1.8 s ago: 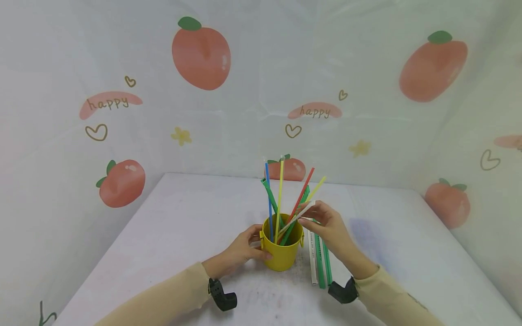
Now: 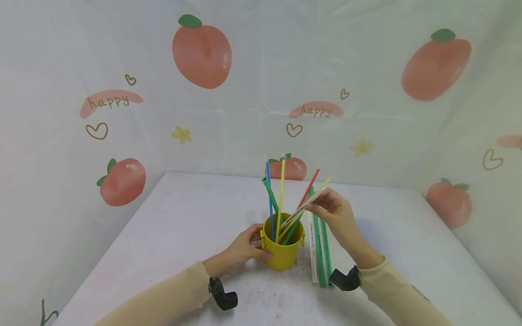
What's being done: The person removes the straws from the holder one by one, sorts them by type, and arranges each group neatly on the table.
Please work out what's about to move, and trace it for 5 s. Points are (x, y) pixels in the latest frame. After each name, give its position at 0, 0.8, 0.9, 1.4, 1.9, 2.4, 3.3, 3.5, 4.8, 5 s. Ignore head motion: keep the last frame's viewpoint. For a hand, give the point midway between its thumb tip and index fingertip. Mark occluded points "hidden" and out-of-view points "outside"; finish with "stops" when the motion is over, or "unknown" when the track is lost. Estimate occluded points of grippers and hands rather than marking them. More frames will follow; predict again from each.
white paper-wrapped straw: (303, 208) (325, 187) (329, 186) (345, 188) (354, 196) (347, 211) (337, 240) (337, 243) (335, 247) (335, 247)
right hand: (308, 204) (338, 180) (343, 178) (357, 170) (364, 169) (349, 184) (334, 211) (334, 215) (330, 223) (330, 224)

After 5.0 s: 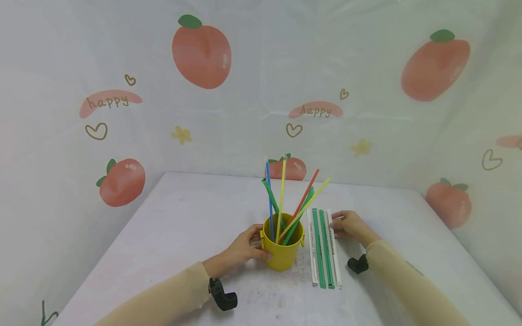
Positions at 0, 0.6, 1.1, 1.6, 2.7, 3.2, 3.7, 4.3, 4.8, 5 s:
right hand: (330, 224) (329, 224) (330, 224) (331, 224) (333, 222) (333, 204) (328, 196) (321, 197) (315, 197) (314, 197)

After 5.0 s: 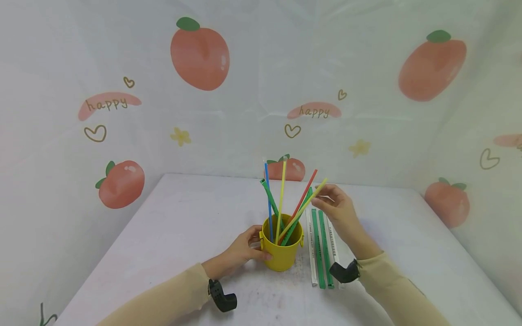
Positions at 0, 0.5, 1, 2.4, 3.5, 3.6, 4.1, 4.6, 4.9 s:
yellow straw: (300, 212) (299, 212) (300, 212) (301, 210) (319, 188) (322, 186) (338, 180) (348, 184) (350, 188)
right hand: (312, 197) (312, 197) (313, 198) (315, 196) (338, 169) (342, 166) (359, 154) (368, 154) (366, 156)

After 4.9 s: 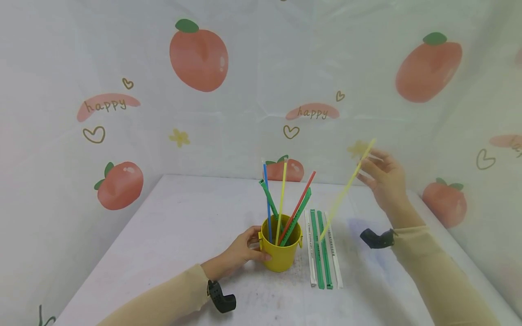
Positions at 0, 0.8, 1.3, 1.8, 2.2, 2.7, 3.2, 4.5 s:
yellow straw: (348, 188) (348, 209) (346, 224) (346, 238) (346, 248) (343, 253) stops
right hand: (364, 157) (352, 178) (346, 189) (344, 200) (340, 209) (336, 218) (334, 221) (335, 223)

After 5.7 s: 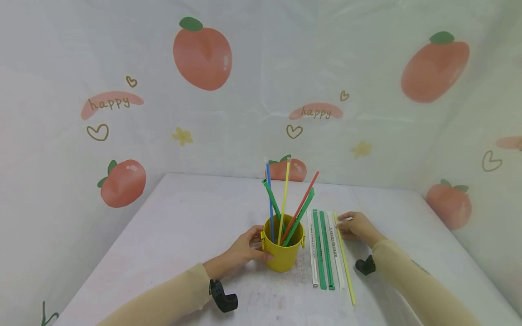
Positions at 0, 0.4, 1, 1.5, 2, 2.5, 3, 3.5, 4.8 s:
right hand: (338, 225) (338, 225) (338, 225) (338, 224) (340, 222) (340, 206) (335, 185) (320, 187) (302, 210)

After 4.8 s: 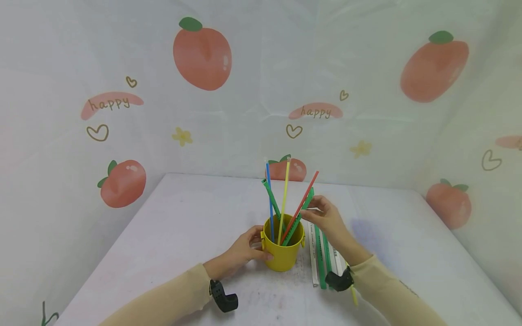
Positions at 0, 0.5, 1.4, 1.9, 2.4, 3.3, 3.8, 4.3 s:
green wrapped straw: (299, 219) (299, 219) (299, 217) (303, 214) (310, 206) (328, 190) (341, 187) (346, 197)
right hand: (302, 209) (301, 211) (301, 209) (307, 203) (317, 191) (341, 168) (353, 165) (358, 171)

